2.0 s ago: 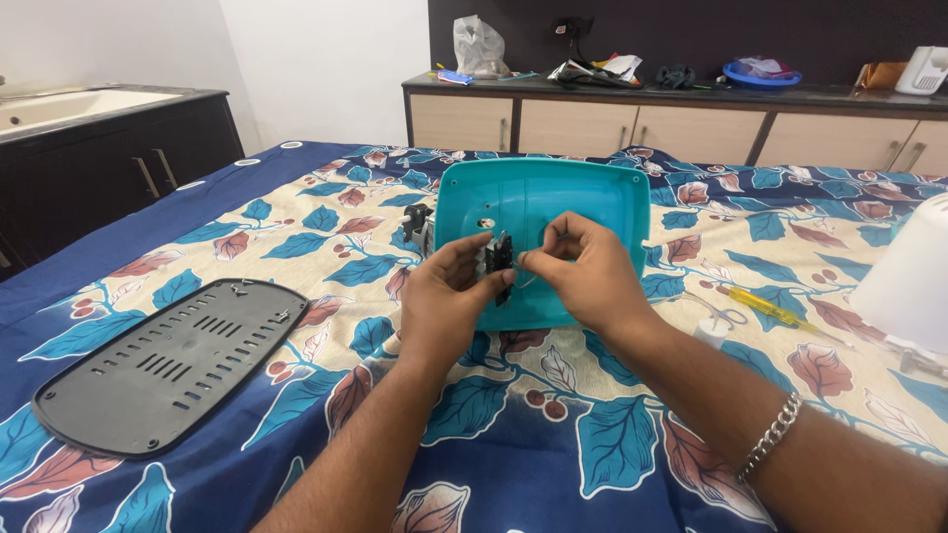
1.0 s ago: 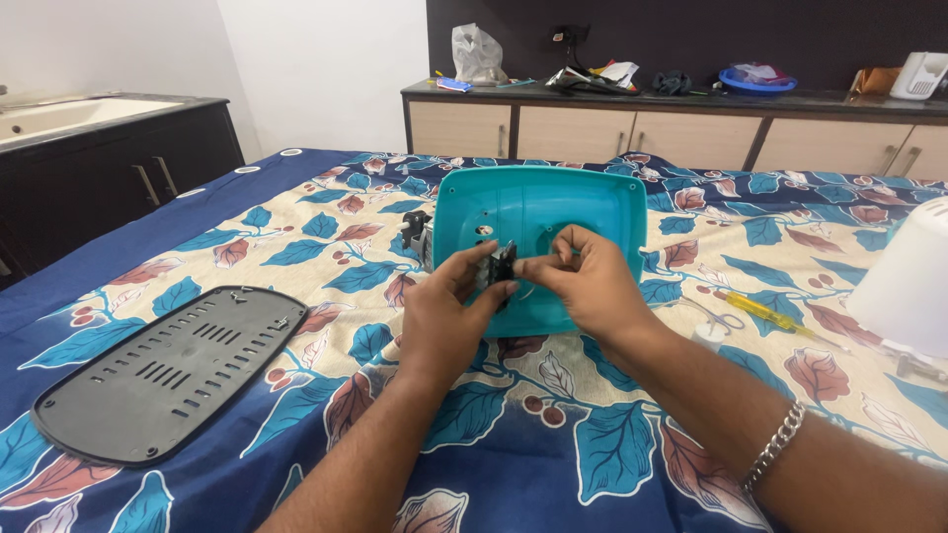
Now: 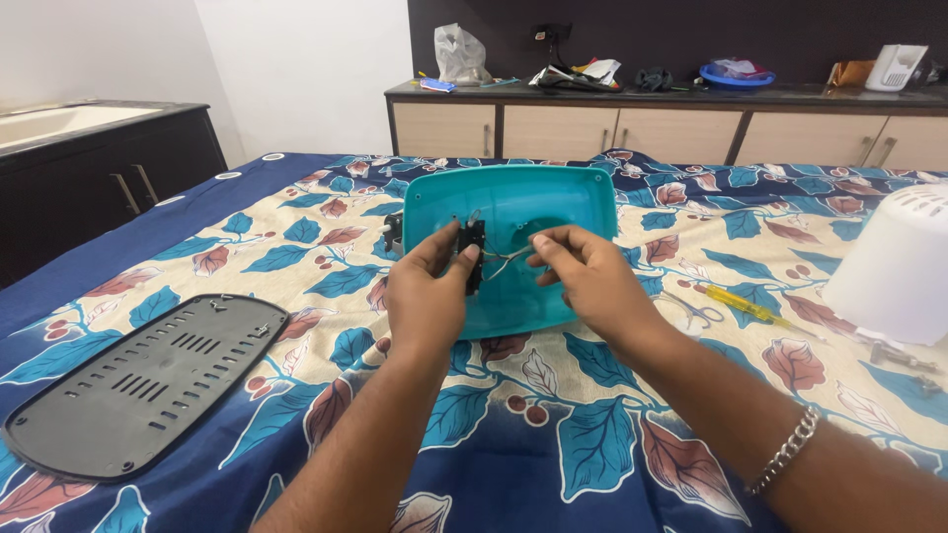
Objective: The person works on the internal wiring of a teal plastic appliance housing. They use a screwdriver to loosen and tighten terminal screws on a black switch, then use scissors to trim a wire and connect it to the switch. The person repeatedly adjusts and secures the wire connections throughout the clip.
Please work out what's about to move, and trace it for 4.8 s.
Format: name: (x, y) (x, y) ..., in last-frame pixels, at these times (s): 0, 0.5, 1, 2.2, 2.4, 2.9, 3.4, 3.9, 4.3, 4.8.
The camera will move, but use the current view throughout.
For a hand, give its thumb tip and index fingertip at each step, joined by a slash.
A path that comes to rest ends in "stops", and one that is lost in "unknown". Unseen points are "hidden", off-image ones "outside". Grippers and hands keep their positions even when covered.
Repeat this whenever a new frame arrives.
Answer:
black switch block with wires: (471, 255) (492, 299) hidden hidden hidden (507, 318) (496, 306) (495, 305) (490, 296) (483, 284)
white cylindrical capacitor with leads: hidden hidden hidden (653, 347) (637, 343) (639, 359) (637, 348) (636, 348) (621, 351) (596, 373)
left hand: (473, 251)/(457, 226) (498, 291)/(450, 251) (525, 308)/(531, 259) (546, 279)/(543, 269) (529, 281)/(533, 269) (486, 253)/(482, 247) (504, 302)/(476, 249) (503, 293)/(485, 256) (523, 293)/(534, 245) (575, 295)/(573, 309)
right hand: (538, 245)/(528, 249) (572, 270)/(548, 268) (577, 278)/(558, 282) (625, 278)/(606, 299) (626, 272)/(611, 291) (613, 287)/(606, 309) (624, 273)/(618, 302) (618, 283)/(604, 296) (616, 283)/(609, 283) (607, 282)/(591, 284)

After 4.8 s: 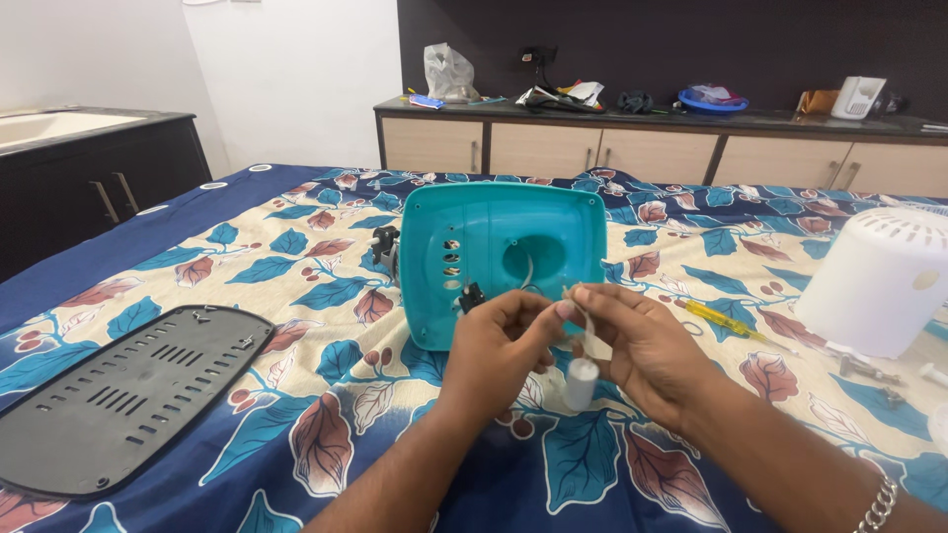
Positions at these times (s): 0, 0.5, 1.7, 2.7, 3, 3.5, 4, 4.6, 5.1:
white cylindrical capacitor with leads: (581, 383) (557, 388) (554, 381) (595, 385) (594, 387) (590, 388) (586, 390) (585, 387) (578, 375)
left hand: (562, 307)/(560, 320) (555, 303)/(556, 290) (536, 298)/(537, 284) (530, 313)/(537, 292) (533, 314)/(541, 294) (535, 318)/(540, 303) (533, 315)/(534, 306) (536, 317)/(536, 311) (535, 304)/(538, 301)
right hand: (592, 295)/(577, 296) (579, 297)/(563, 303) (557, 311)/(541, 298) (560, 305)/(550, 315) (559, 308)/(548, 315) (558, 315)/(547, 322) (557, 313)/(546, 320) (555, 319)/(555, 314) (549, 310)/(556, 295)

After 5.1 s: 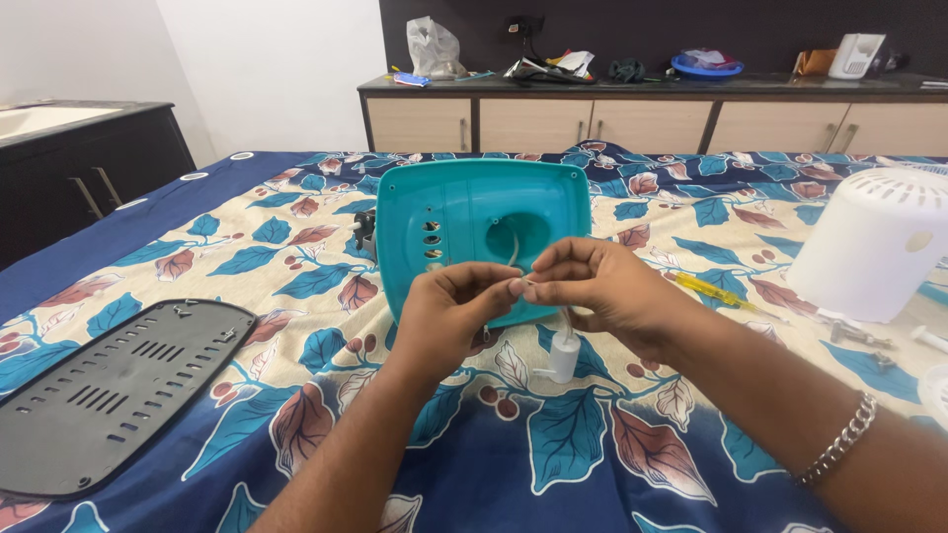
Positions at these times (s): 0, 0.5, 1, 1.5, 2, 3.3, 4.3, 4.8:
white cylindrical capacitor with leads: (563, 357) (556, 356) (560, 361) (568, 379) (580, 392) (606, 394) (635, 360) (613, 346)
left hand: (515, 287)/(520, 284) (514, 283)/(517, 283) (512, 291)/(513, 293) (514, 293)/(520, 274) (520, 300)/(525, 290) (525, 302)/(528, 286) (555, 287)/(560, 259) (541, 285)/(536, 288)
right hand: (531, 292)/(538, 277) (531, 291)/(532, 272) (533, 287)/(521, 304) (550, 281)/(541, 297) (550, 295)/(549, 311) (549, 293)/(557, 313) (580, 268)/(584, 289) (562, 288)/(559, 294)

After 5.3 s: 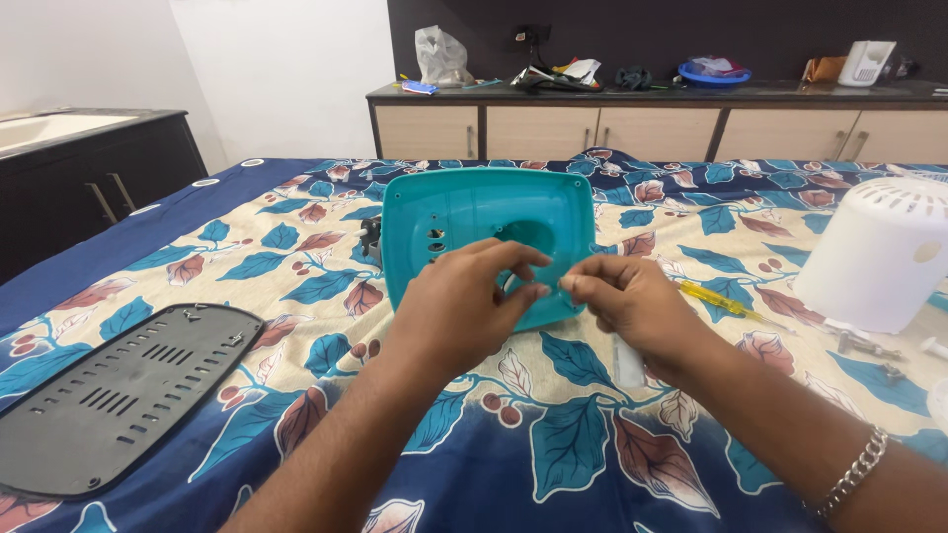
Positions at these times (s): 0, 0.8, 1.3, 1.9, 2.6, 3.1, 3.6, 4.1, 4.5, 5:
white cylindrical capacitor with leads: (630, 363) (626, 375) (624, 383) (626, 383) (628, 384) (619, 364) (611, 345) (581, 339) (531, 334) (535, 344)
left hand: (538, 293)/(539, 269) (532, 300)/(524, 323) (541, 313)/(536, 295) (525, 311)/(522, 328) (536, 311)/(533, 307) (532, 329)/(528, 346) (517, 291)/(512, 268) (519, 272)/(516, 259) (485, 264)/(455, 235) (487, 271)/(461, 240)
right hand: (570, 283)/(562, 290) (555, 314)/(554, 309) (559, 297)/(568, 318) (554, 329)/(555, 314) (559, 308)/(564, 322) (554, 342)/(558, 332) (585, 284)/(580, 280) (566, 257)/(553, 259) (508, 260)/(500, 264) (512, 263)/(499, 276)

